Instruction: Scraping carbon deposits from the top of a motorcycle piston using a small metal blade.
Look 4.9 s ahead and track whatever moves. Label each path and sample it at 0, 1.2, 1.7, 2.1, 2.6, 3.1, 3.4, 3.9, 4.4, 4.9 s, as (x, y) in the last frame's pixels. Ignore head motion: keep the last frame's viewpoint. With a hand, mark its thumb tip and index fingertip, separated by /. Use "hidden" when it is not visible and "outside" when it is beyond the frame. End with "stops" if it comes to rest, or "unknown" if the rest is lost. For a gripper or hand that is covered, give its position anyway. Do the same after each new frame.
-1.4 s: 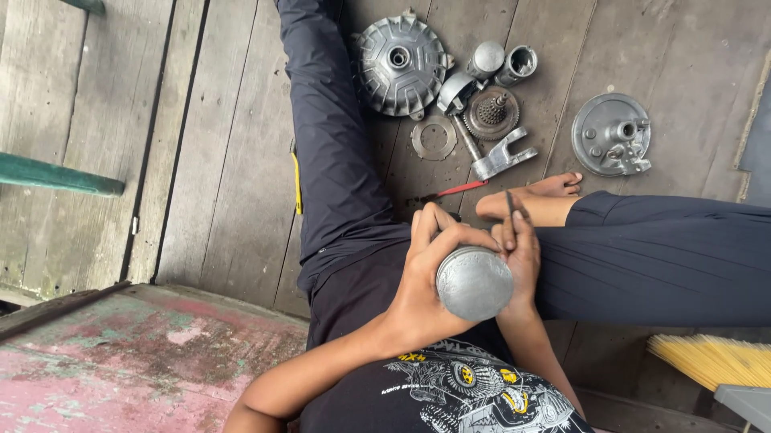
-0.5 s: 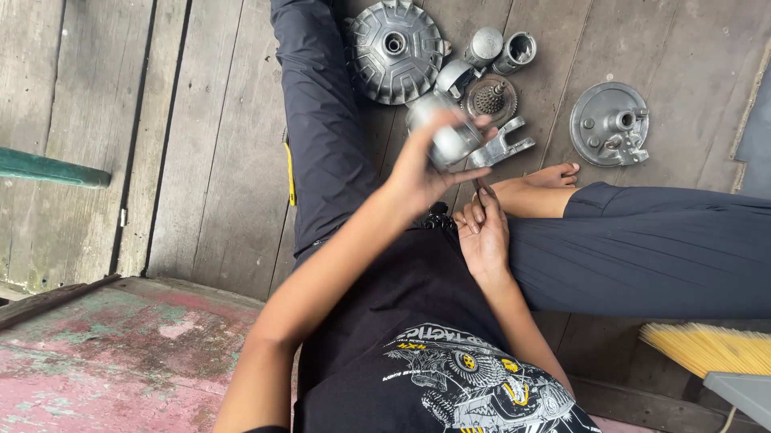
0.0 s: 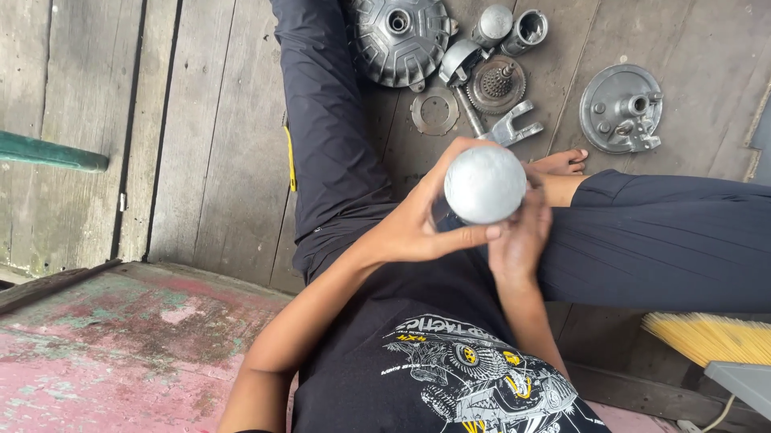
silver motorcycle piston: (484, 185) (455, 294) (468, 294) (470, 276) (473, 262) (493, 253) (492, 247) (489, 247) (484, 243) (482, 236)
small metal scraper blade: hidden (479, 298) (491, 305) (504, 294) (514, 272) (531, 259) (529, 256) (542, 238) (530, 240) (527, 234)
left hand: (504, 236)/(502, 150) (466, 336)/(485, 273) (489, 335)/(499, 264) (502, 306)/(493, 247) (510, 292)/(495, 225) (497, 280)/(494, 205) (498, 271)/(492, 197) (495, 272)/(492, 199) (497, 268)/(483, 196) (491, 265)/(478, 190)
right hand: (531, 180)/(524, 175) (506, 296)/(499, 294) (521, 305)/(498, 302) (534, 289)/(521, 293) (542, 275)/(536, 274) (556, 266)/(550, 254) (553, 270)/(553, 257) (560, 258)/(564, 245) (554, 256)/(554, 240) (547, 251)/(547, 241)

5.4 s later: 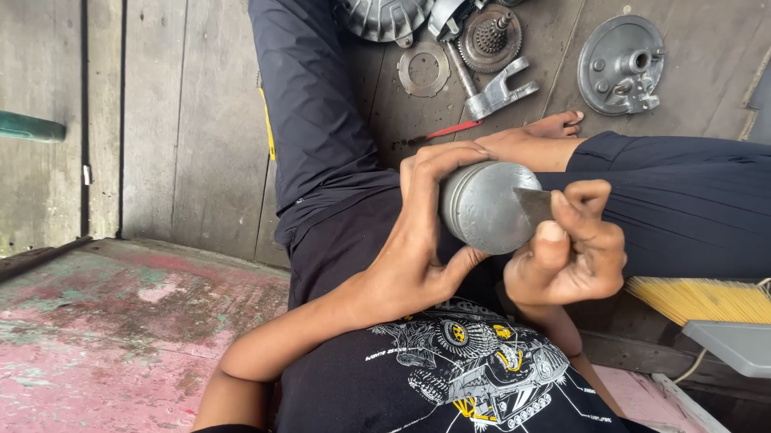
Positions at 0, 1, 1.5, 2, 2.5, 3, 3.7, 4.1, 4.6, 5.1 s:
silver motorcycle piston: (493, 208) (472, 212) (473, 204) (467, 197) (483, 193) (485, 194) (482, 192) (478, 189) (479, 189) (486, 184)
small metal scraper blade: (535, 204) (509, 218) (506, 211) (503, 206) (509, 212) (496, 227) (513, 209) (515, 193) (504, 203) (464, 222)
left hand: (493, 246)/(477, 153) (503, 249)/(474, 163) (502, 231)/(469, 154) (495, 230)/(455, 143) (489, 230)/(458, 143) (490, 226)/(471, 141) (486, 227)/(466, 141) (491, 224)/(463, 136) (482, 226)/(464, 138) (485, 219)/(471, 133)
right hand: (553, 224)/(556, 211) (534, 228)/(532, 221) (532, 223)/(529, 216) (529, 218)/(525, 209) (535, 229)/(536, 224) (522, 236)/(513, 225) (534, 224)/(536, 215) (537, 211)/(538, 193) (524, 224)/(527, 213) (492, 228)/(484, 221)

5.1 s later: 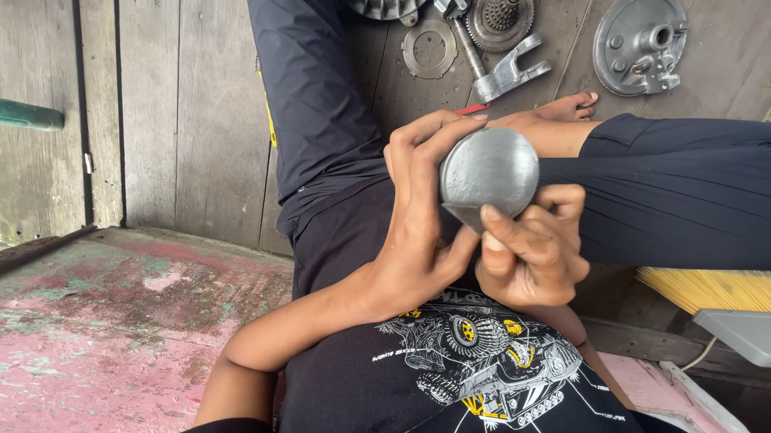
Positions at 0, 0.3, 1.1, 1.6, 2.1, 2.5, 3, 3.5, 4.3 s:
silver motorcycle piston: (489, 176) (483, 186) (508, 215) (507, 204) (498, 199) (488, 207) (514, 214) (510, 206) (496, 197)
small metal scraper blade: (466, 215) (499, 222) (561, 205) (556, 212) (542, 205) (520, 213) (557, 196) (520, 236) (516, 225)
left hand: (488, 212)/(474, 122) (515, 235)/(474, 126) (513, 248)/(513, 158) (511, 240)/(504, 147) (510, 225)/(491, 144) (515, 239)/(506, 159) (513, 261)/(516, 166) (513, 254)/(516, 154) (503, 236)/(493, 146)
right hand: (495, 222)/(487, 214) (525, 229)/(520, 223) (588, 228)/(593, 211) (584, 237)/(586, 216) (568, 222)/(567, 206) (548, 222)/(543, 212) (576, 214)/(578, 198) (547, 246)/(543, 232) (538, 235)/(541, 228)

